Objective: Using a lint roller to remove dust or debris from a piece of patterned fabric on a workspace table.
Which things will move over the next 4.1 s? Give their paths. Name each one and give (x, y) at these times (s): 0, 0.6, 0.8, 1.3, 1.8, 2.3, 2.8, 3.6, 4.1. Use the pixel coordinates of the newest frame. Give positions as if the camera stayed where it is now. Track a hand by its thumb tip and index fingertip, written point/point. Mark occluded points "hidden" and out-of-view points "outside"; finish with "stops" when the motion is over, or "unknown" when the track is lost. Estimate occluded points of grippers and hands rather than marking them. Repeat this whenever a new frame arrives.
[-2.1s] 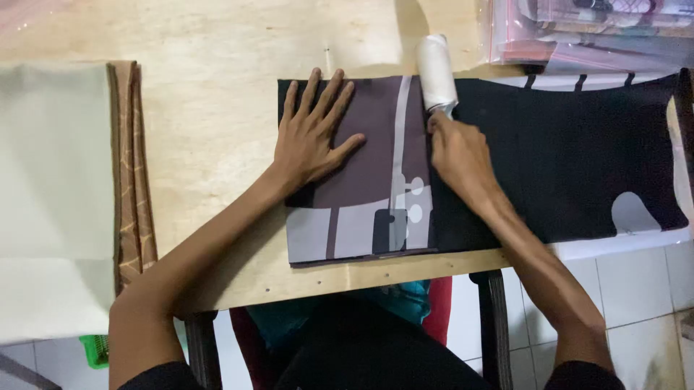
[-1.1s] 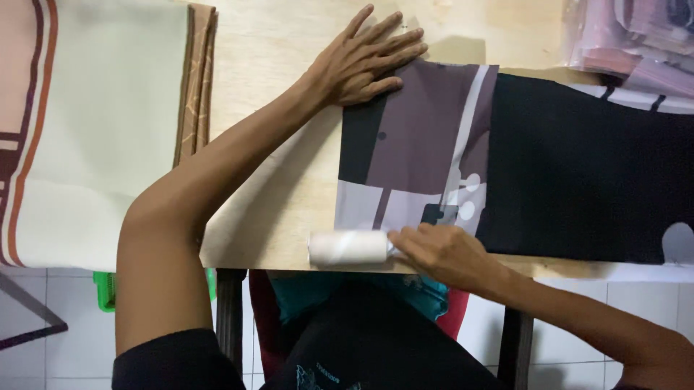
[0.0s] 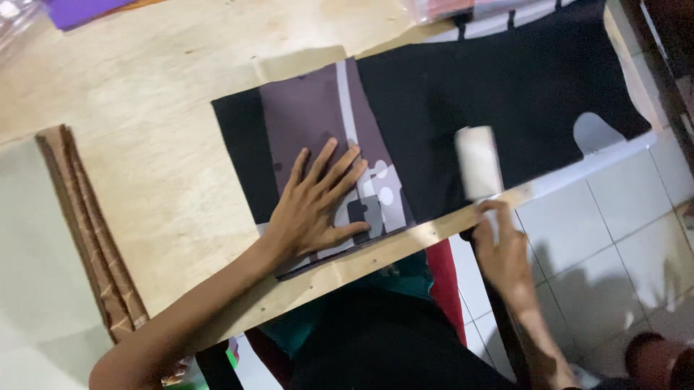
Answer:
white lint roller: (480, 173) (419, 161) (413, 157) (390, 172) (352, 224) (447, 191) (438, 192) (394, 160) (309, 122)
black, purple and grey patterned fabric: (439, 132) (439, 132) (450, 126) (397, 143) (380, 151) stops
left hand: (372, 230)/(367, 162) (259, 153)/(220, 161) (265, 138)/(251, 135) (178, 166)/(161, 171) (325, 218)/(323, 163) (337, 237)/(335, 173) (333, 239)/(330, 173) (303, 187)/(287, 129) (300, 150)/(271, 91)
right hand: (484, 223)/(479, 210) (428, 213)/(417, 210) (420, 210)/(409, 209) (399, 232)/(384, 231) (371, 281)/(375, 259) (446, 244)/(457, 235) (437, 248)/(449, 235) (410, 225)/(422, 207) (324, 166)/(326, 152)

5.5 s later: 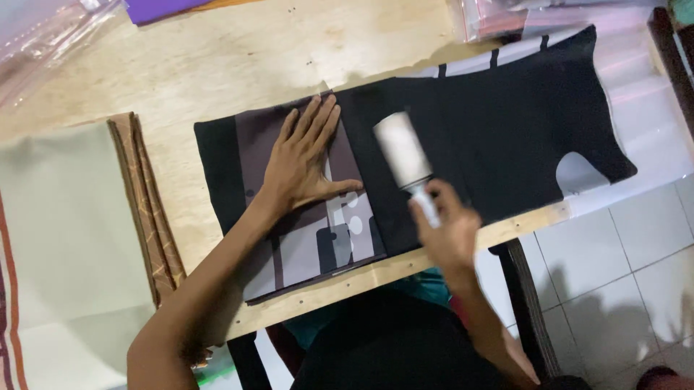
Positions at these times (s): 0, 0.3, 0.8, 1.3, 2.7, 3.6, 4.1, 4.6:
white lint roller: (407, 159) (450, 167) (485, 189) (521, 202) (314, 90) (215, 148) (219, 145) (215, 135)
left hand: (364, 192)/(342, 109) (365, 191)/(341, 109) (365, 191)/(341, 109) (361, 194)/(336, 113) (388, 299)/(402, 242) (304, 271)/(304, 230) (304, 288)/(310, 247) (285, 290)/(289, 245)
right hand: (413, 205)/(424, 191) (443, 219)/(457, 207) (473, 237)/(490, 227) (507, 247)/(526, 244) (351, 106)/(345, 91) (261, 149)/(249, 134) (257, 147)/(253, 132) (255, 138)/(249, 125)

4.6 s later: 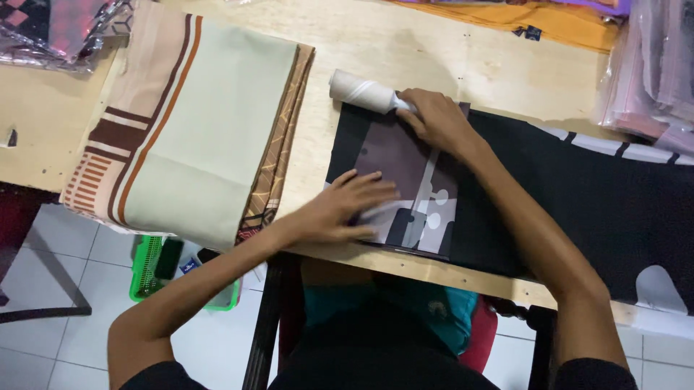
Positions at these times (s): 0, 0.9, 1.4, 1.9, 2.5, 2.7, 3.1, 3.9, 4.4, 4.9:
white lint roller: (370, 94) (358, 169) (349, 251) (375, 237) (527, 267) (559, 258) (401, 111) (479, 110) (375, 132) (373, 70)
left hand: (376, 228)/(397, 195) (371, 112)/(377, 97) (372, 106)/(380, 87) (365, 196)/(376, 159) (370, 204)/(374, 159) (373, 188)/(375, 154) (387, 128)/(385, 89) (392, 133)/(386, 84) (423, 254)/(447, 212) (420, 260)/(450, 218)
right hand: (399, 111)/(398, 100) (397, 177)/(388, 166) (392, 271)/(387, 254) (358, 290)/(358, 285) (501, 302)/(503, 301) (531, 306)/(518, 297) (396, 151)/(391, 148) (465, 148)/(456, 151) (408, 151)/(408, 138) (403, 86)/(407, 76)

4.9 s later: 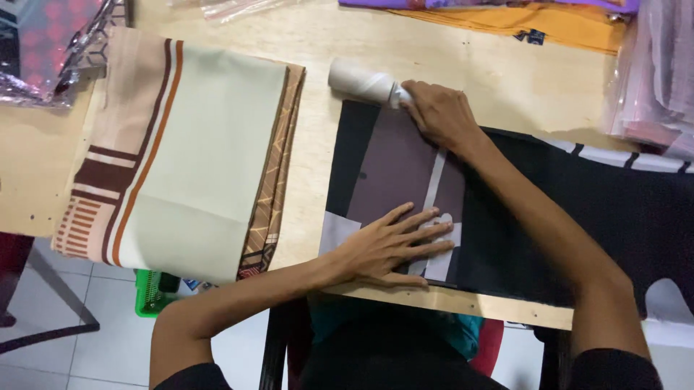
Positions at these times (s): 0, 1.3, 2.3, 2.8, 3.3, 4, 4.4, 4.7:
white lint roller: (369, 85) (363, 137) (341, 302) (426, 239) (394, 252) (487, 258) (429, 259) (539, 282)
left hand: (427, 290)/(456, 245) (361, 155)/(368, 140) (374, 159)/(387, 148) (379, 170)/(378, 137) (389, 218)/(385, 191) (398, 227)/(394, 190) (411, 247)/(401, 193) (413, 248)/(401, 193)
right hand: (401, 101)/(404, 89) (386, 151)/(385, 136) (382, 305)/(373, 292) (448, 323)/(447, 306) (384, 313)/(377, 302) (474, 313)/(463, 308) (421, 317)/(404, 324) (522, 331)/(506, 330)

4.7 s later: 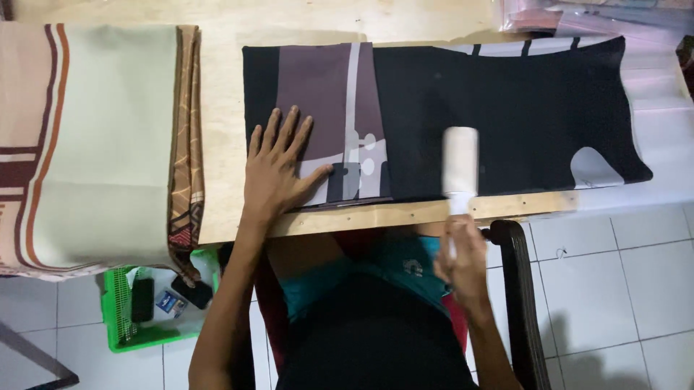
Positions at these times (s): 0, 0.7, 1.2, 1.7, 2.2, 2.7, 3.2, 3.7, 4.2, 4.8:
white lint roller: (461, 171) (504, 172) (406, 84) (408, 76) (462, 70) (507, 70) (468, 64) (441, 64) (412, 70) (414, 89)
left hand: (336, 169)/(312, 119) (335, 165)/(315, 117) (367, 94)/(363, 58) (382, 83)/(376, 37) stops
right hand: (457, 223)/(445, 227) (493, 228)/(484, 231) (414, 145)/(406, 136) (413, 116)/(407, 111) (455, 116)/(463, 99) (498, 108)/(511, 104) (469, 101)/(480, 96) (445, 103)/(455, 97) (417, 111)/(429, 104) (421, 130)/(431, 121)

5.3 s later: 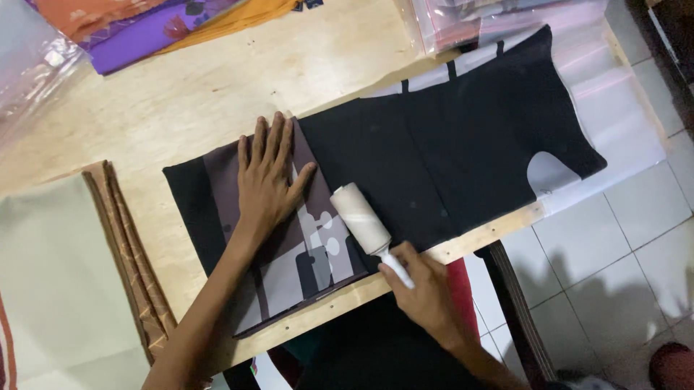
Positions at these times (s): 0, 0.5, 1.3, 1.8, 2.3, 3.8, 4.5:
white lint roller: (367, 225) (376, 245) (478, 219) (415, 114) (208, 188) (309, 99) (173, 210)
left hand: (314, 165)/(290, 119) (315, 166)/(293, 121) (314, 169)/(287, 124) (229, 230)/(183, 236) (270, 253)/(233, 219) (217, 200)/(171, 172) (263, 313)/(243, 278)
right hand: (382, 267)/(393, 262) (392, 291)/(401, 284) (473, 264)/(488, 257) (401, 176)/(415, 161) (243, 183)/(241, 170) (334, 134)/(328, 135) (229, 210)/(213, 202)

